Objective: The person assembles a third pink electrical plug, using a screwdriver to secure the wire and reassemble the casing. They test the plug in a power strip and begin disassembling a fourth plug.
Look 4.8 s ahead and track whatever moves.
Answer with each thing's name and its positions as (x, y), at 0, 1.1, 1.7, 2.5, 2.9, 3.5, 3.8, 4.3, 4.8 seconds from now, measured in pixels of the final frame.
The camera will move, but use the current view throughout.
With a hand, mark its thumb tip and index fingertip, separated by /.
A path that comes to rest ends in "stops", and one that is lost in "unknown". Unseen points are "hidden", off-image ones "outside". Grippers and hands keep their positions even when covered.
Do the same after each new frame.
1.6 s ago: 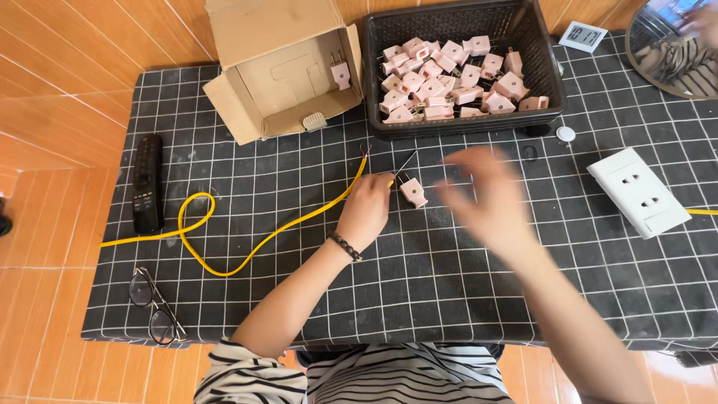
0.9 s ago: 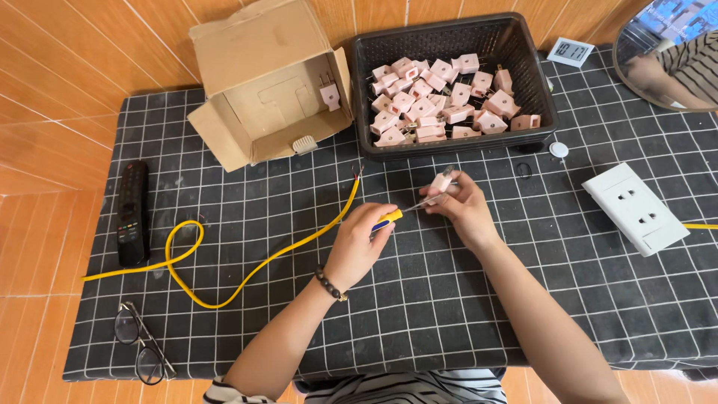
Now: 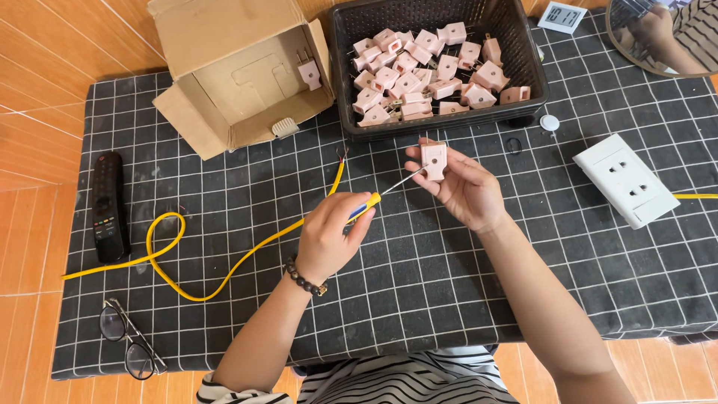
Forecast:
pink plug body: (434, 159) (432, 162) (427, 170) (448, 166) (445, 167) (438, 168) (438, 166) (428, 172) (433, 171)
left hand: (371, 210)/(371, 197) (360, 198)/(364, 186) (355, 196)/(361, 188) (378, 216)/(378, 202) (377, 216)/(385, 208) (371, 211)/(382, 207) (373, 212)/(382, 200) (372, 209)/(370, 203) (379, 209)/(378, 195)
right hand: (449, 158)/(421, 139) (430, 175)/(433, 144) (424, 185)/(428, 152) (465, 161)/(435, 142) (464, 164)/(436, 142) (453, 169)/(435, 145) (446, 169)/(440, 143) (429, 182)/(430, 154) (443, 170)/(429, 143)

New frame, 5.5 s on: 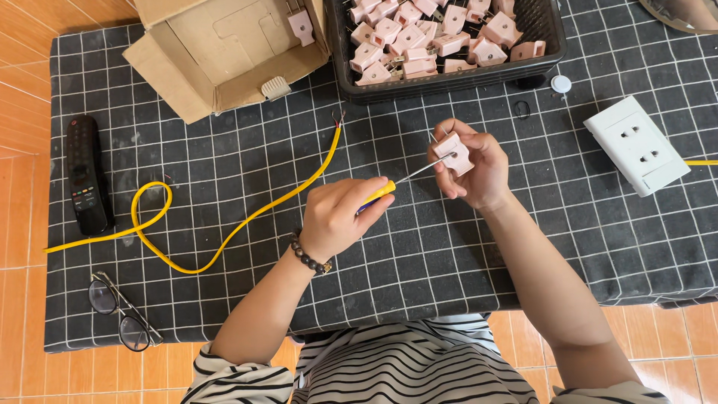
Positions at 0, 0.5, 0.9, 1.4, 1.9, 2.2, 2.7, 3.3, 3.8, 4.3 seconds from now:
yellow and blue screwdriver: (393, 185) (394, 188) (391, 185) (395, 189) (388, 179) (393, 177) (388, 173) (384, 177) (385, 174) (385, 172)
left hand: (390, 195)/(387, 182) (391, 197)/(388, 184) (390, 194)/(393, 178) (385, 188)/(399, 192) (372, 177)/(382, 169) (382, 188)/(384, 160) (376, 179)/(383, 165) (372, 172)/(379, 172) (380, 180)/(383, 157) (373, 179)/(383, 160)
right hand: (467, 139)/(436, 136) (454, 137)/(438, 139) (450, 137)/(442, 145) (459, 143)/(449, 147) (457, 143)/(447, 148) (463, 137)/(452, 142) (455, 138)/(446, 142) (449, 138)/(441, 145) stops

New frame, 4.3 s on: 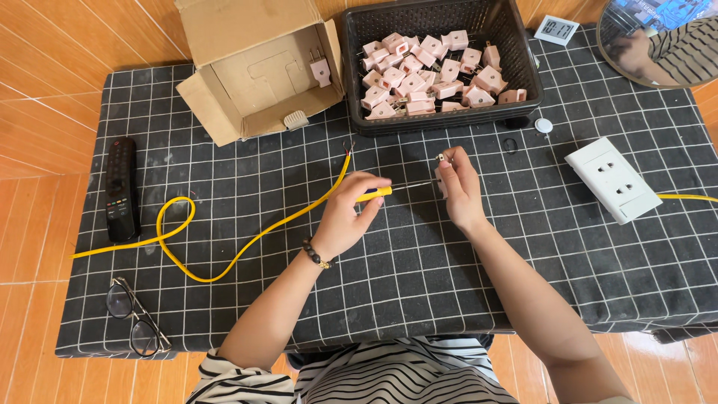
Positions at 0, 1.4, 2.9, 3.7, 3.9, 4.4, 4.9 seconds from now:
pink plug body: (441, 176) (435, 177) (435, 176) (433, 161) (434, 159) (466, 150) (436, 164)
left hand: (380, 196)/(389, 179) (375, 189)/(381, 187) (373, 187)/(377, 183) (373, 185)/(374, 177) (373, 185)/(374, 178) (375, 184)/(377, 181) (377, 188)/(380, 191)
right hand: (446, 161)/(438, 169) (436, 164)/(430, 171) (436, 162)/(430, 168) (431, 163)/(434, 145) (431, 163)/(437, 144) (472, 142)/(468, 131) (437, 158)/(434, 148)

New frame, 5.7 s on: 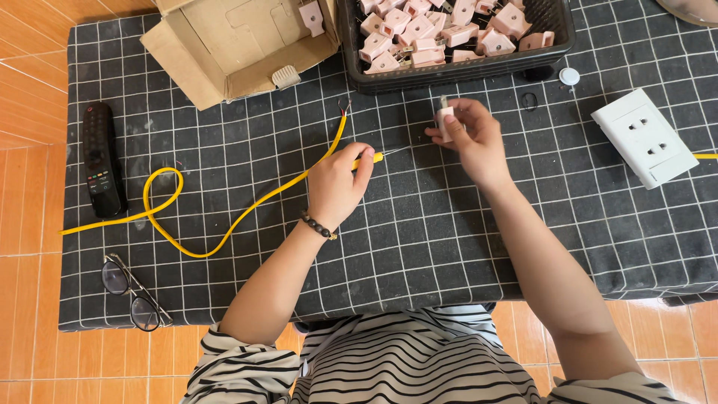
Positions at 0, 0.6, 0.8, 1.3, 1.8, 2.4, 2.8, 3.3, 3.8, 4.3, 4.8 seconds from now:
yellow and blue screwdriver: (381, 156) (378, 153) (376, 147) (377, 159) (358, 159) (320, 165) (383, 189) (381, 186) (386, 198) (384, 189) (377, 186)
pink plug body: (447, 123) (438, 127) (443, 126) (415, 146) (408, 151) (408, 152) (399, 165) (400, 167) (460, 118) (456, 115) (479, 118)
left hand: (372, 153)/(371, 152) (365, 149)/(367, 150) (361, 150)/(365, 145) (364, 155)/(364, 158) (339, 145)/(338, 161) (339, 154)/(340, 158) (400, 186)/(394, 149) (402, 190)/(388, 153) (406, 198)/(398, 162) (396, 193)/(390, 159) (387, 198)/(374, 164)
right hand: (450, 116)/(446, 103) (441, 119)/(437, 108) (447, 118)/(445, 103) (414, 143)/(419, 122) (406, 147)/(414, 130) (408, 147)/(408, 129) (408, 159)/(387, 148) (410, 157)/(388, 149) (469, 107)/(458, 106) (452, 123)/(461, 103) (472, 128)/(487, 102)

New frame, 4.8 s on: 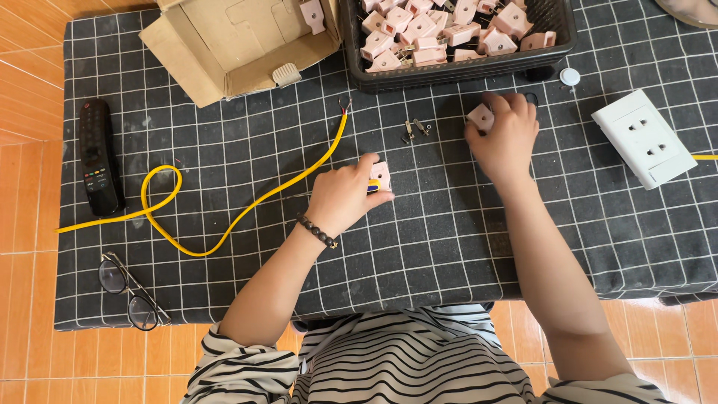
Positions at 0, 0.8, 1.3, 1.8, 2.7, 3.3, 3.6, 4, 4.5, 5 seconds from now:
yellow and blue screwdriver: (377, 185) (384, 186) (377, 185) (383, 190) (359, 212) (385, 164) (385, 162) (389, 161) (383, 153) (382, 156)
metal plug prong: (421, 127) hidden hidden hidden (439, 125) (449, 127) (447, 127) stops
left hand: (388, 197)/(374, 163) (393, 183)/(391, 159) (393, 173)/(387, 147) (392, 176)/(396, 173) (385, 217)/(389, 194) (386, 170)/(373, 163) (385, 166)/(374, 164) (385, 168)/(384, 167) (373, 156)/(376, 148) (372, 155)/(374, 150)
right hand: (472, 128)/(487, 102) (426, 135)/(427, 132) (398, 164)/(394, 158) (398, 177)/(394, 169) (443, 129)/(433, 127) (455, 123)/(444, 120) (453, 125)/(443, 124) (447, 126)/(442, 124) (444, 125)/(441, 123) (444, 122)/(442, 122)

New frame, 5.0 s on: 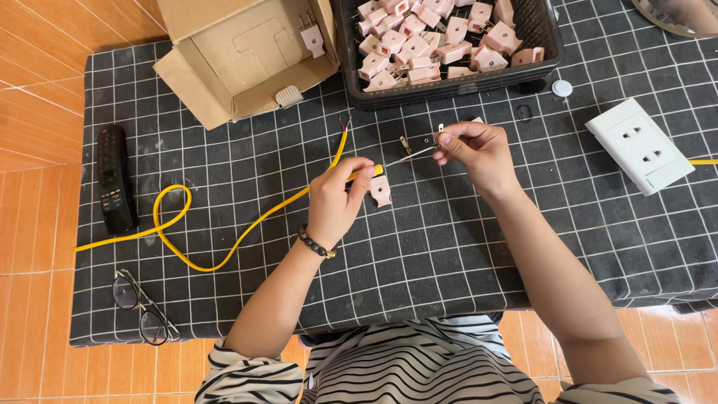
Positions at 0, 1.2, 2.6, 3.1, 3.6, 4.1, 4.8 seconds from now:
metal plug prong: (440, 137) (438, 137) hidden hidden hidden (438, 165) (438, 165)
metal plug prong: (405, 145) (405, 145) (405, 145) (411, 150) (424, 144) (452, 113) (459, 139)
left hand: (371, 168)/(372, 163) (375, 168)/(371, 156) (357, 158)/(364, 161) stops
right hand: (440, 135)/(438, 135) (438, 133)/(437, 134) (416, 162)/(406, 148) (419, 159)/(427, 150) (429, 148)/(432, 142) (455, 124)/(449, 111) (464, 122)/(463, 127)

